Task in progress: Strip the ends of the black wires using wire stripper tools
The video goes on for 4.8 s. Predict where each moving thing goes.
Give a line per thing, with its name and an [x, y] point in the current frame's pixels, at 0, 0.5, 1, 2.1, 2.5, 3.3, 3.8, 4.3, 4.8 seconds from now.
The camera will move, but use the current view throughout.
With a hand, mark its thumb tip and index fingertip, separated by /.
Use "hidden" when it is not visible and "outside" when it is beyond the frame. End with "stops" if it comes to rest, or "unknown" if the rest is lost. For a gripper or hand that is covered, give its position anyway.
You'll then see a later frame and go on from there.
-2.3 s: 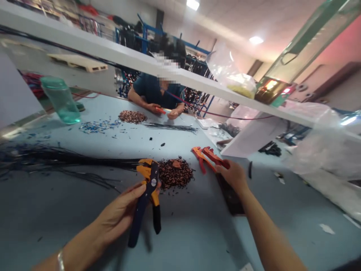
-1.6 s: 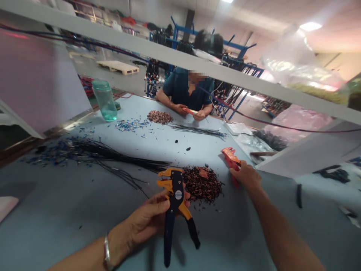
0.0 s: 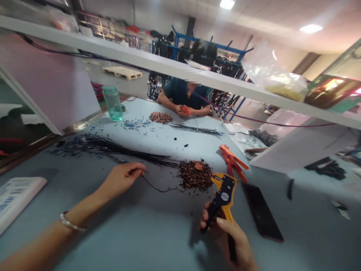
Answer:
yellow and navy wire stripper: [223, 205] [238, 210] [216, 216] [205, 213] [207, 211] [212, 213] [209, 218] stops
single black wire: [148, 182] [168, 190] [146, 181] [156, 187] stops
left hand: [147, 173]/[151, 172] [167, 193]/[171, 190] [178, 190]/[179, 190] [192, 189]/[192, 192] [192, 193]/[193, 198] [190, 189]/[191, 195] [189, 190]/[193, 193] [190, 192]/[195, 196] [190, 190]/[192, 195]
right hand: [219, 219]/[211, 208] [226, 217]/[223, 210] [213, 231]/[206, 215] [207, 235]/[195, 217] [207, 232]/[196, 214] [215, 235]/[199, 218] [213, 242]/[197, 224] [211, 239]/[199, 227] [210, 236]/[199, 223]

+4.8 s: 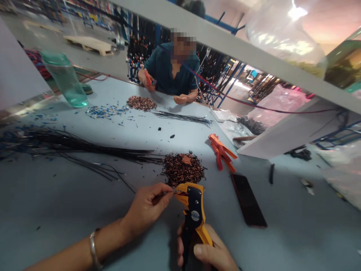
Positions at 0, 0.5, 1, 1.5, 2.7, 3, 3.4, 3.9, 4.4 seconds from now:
yellow and navy wire stripper: [195, 224] [189, 218] [177, 217] [177, 219] [178, 218] [179, 220] [180, 220] [182, 206] [198, 207]
single black wire: [134, 191] [136, 200] [139, 198] [140, 197] [141, 193] [141, 193] [143, 191] [141, 191] [136, 189]
left hand: [174, 193]/[177, 198] [181, 199]/[181, 206] [182, 207]/[181, 204] [178, 204]/[177, 204] [182, 215]/[180, 215] [183, 217]/[179, 220] [186, 217]/[181, 223] [184, 201]/[184, 203] [174, 191]/[174, 197]
right hand: [199, 250]/[185, 230] [187, 240]/[186, 227] [190, 225]/[192, 200] [193, 223]/[193, 201] [194, 225]/[190, 203] [195, 224]/[190, 207] [194, 224]/[189, 210] [195, 221]/[189, 207] [198, 231]/[187, 211]

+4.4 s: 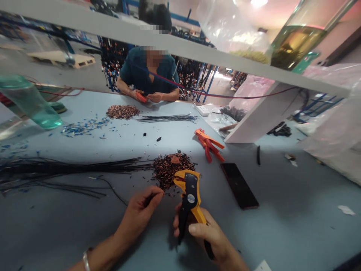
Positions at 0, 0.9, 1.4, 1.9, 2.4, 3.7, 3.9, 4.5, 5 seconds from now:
yellow and navy wire stripper: [191, 206] [198, 193] [197, 193] [190, 212] [194, 205] [166, 239] stops
left hand: [165, 195]/[167, 201] [164, 195]/[165, 201] [164, 197]/[158, 209] [160, 191]/[163, 197] [162, 194]/[164, 201] [157, 191]/[160, 197] [164, 198]/[167, 204] [164, 199]/[167, 205] [168, 205]/[173, 210]
right hand: [193, 230]/[181, 213] [198, 211]/[185, 198] [196, 212]/[183, 199] [199, 235]/[180, 223] [205, 230]/[185, 215] [171, 239]/[173, 220] [171, 240]/[172, 219] [168, 200]/[165, 199] [175, 198]/[175, 205]

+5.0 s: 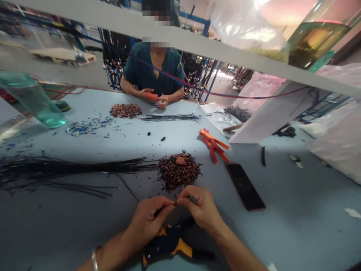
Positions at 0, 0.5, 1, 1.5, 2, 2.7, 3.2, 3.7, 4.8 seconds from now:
yellow and navy wire stripper: [174, 242] [174, 242] [177, 240] [213, 216] [194, 218] [194, 229] stops
single black wire: [137, 199] [132, 197] [130, 196] [125, 195] [128, 195] [134, 197] stops
left hand: [175, 206]/[180, 211] [169, 197]/[173, 201] [167, 193]/[170, 198] [161, 189]/[164, 191] [164, 195]/[168, 195] [170, 204]/[176, 204] stops
right hand: [182, 199]/[182, 206] [194, 197]/[192, 200] [192, 266]/[183, 220] [227, 254]/[200, 214] [201, 255]/[180, 225] [202, 265]/[183, 238] [198, 263]/[187, 240] [197, 258]/[187, 240] [196, 257]/[188, 241]

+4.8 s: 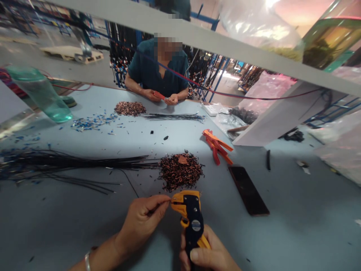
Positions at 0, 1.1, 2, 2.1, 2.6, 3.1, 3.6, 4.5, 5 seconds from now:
yellow and navy wire stripper: [195, 233] [196, 228] [194, 228] [193, 229] [194, 231] [193, 232] [193, 225] [178, 232] [178, 226]
left hand: [170, 204]/[176, 205] [171, 202]/[176, 206] [169, 199]/[173, 202] [170, 201]/[174, 202] [171, 202]/[176, 203] [170, 201]/[175, 203] [171, 197]/[173, 200] [176, 210]/[173, 205] [179, 215]/[175, 213]
right hand: [195, 259]/[187, 242] [191, 246]/[190, 242] [198, 256]/[184, 235] [197, 257]/[182, 238] [193, 251]/[186, 240] [190, 251]/[186, 241] [190, 237]/[187, 238] [188, 237]/[183, 209] [188, 230]/[183, 203]

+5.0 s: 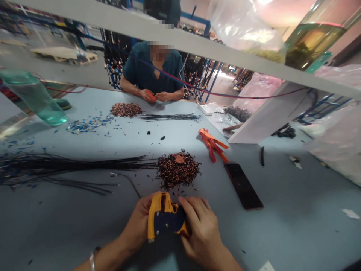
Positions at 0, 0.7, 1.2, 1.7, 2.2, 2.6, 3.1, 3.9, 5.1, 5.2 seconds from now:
yellow and navy wire stripper: [176, 223] [178, 220] [179, 221] [179, 217] [180, 212] [202, 216] [193, 220] [191, 223] [191, 228] [191, 228]
left hand: [177, 212]/[173, 211] [178, 214]/[178, 214] [179, 216]/[180, 218] [179, 216]/[181, 218] [176, 207]/[178, 208] [165, 193]/[168, 200] [166, 197]/[169, 201] [167, 199]/[168, 208] [170, 202]/[173, 210] [170, 202]/[173, 210]
right hand: [185, 227]/[181, 201] [188, 228]/[181, 201] [190, 229]/[182, 201] [190, 226]/[182, 209] [188, 222]/[183, 205] [200, 232]/[188, 215] [197, 240]/[182, 228] [196, 245]/[183, 230] [193, 250]/[184, 232] [193, 250]/[184, 233]

